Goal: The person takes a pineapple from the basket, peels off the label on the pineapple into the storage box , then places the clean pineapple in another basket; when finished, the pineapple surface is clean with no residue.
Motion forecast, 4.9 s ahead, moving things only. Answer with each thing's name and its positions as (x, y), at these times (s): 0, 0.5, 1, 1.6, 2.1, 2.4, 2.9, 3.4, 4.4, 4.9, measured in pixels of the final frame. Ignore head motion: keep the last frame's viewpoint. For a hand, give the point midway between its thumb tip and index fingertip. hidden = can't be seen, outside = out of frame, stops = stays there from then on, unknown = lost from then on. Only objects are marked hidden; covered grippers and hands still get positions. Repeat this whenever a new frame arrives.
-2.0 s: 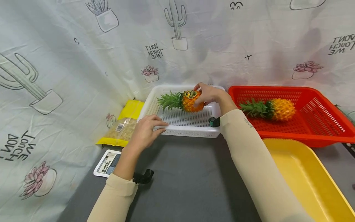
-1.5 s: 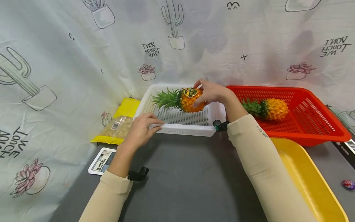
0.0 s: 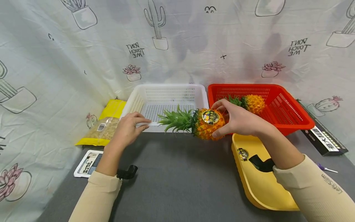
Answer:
orange pineapple with green leaves: (202, 123) (200, 140) (195, 147) (194, 152) (192, 154) (192, 154) (193, 154) stops
round black and yellow label: (210, 117) (210, 117) (210, 117) (210, 117) (210, 117) (210, 117) (210, 117) (210, 117) (197, 149) (196, 148)
left hand: (147, 125) (147, 124) (147, 124) (147, 124) (147, 124) (148, 125) (175, 140) (188, 149) (190, 152) (190, 152)
right hand: (211, 122) (210, 138) (203, 145) (201, 149) (199, 152) (199, 152) (199, 152) (199, 152) (197, 145) (196, 146)

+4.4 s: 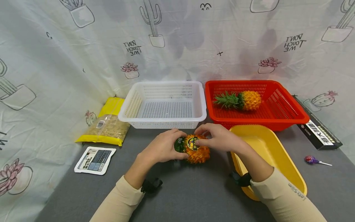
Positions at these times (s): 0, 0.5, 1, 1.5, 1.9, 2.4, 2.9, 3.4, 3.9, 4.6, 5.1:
round black and yellow label: (193, 144) (192, 143) (193, 143) (194, 139) (199, 137) (212, 137) (227, 138) (242, 141) (253, 146) stops
right hand: (194, 141) (193, 141) (193, 139) (194, 135) (201, 132) (213, 132) (228, 132) (243, 136) (252, 141) (255, 144) (254, 141)

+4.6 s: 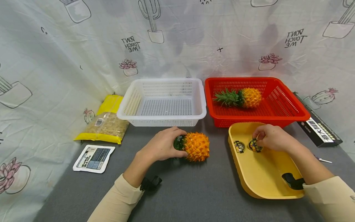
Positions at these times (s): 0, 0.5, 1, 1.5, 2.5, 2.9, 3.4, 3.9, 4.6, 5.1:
orange pineapple with green leaves: (191, 147) (191, 147) (191, 147) (191, 147) (191, 147) (189, 146) (189, 145) (190, 149) (195, 157) (203, 150)
left hand: (186, 145) (186, 145) (186, 145) (186, 146) (186, 146) (186, 145) (186, 144) (182, 140) (166, 119) (166, 119)
right hand: (255, 142) (254, 139) (244, 132) (228, 129) (195, 139) (191, 143) (190, 146) (193, 149) (200, 156) (210, 148)

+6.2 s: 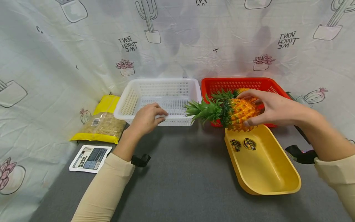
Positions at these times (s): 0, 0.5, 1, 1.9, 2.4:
orange pineapple with green leaves: (234, 113) (244, 102) (247, 100) (245, 107) (246, 108)
right hand: (240, 111) (251, 100) (253, 98) (252, 107) (252, 105)

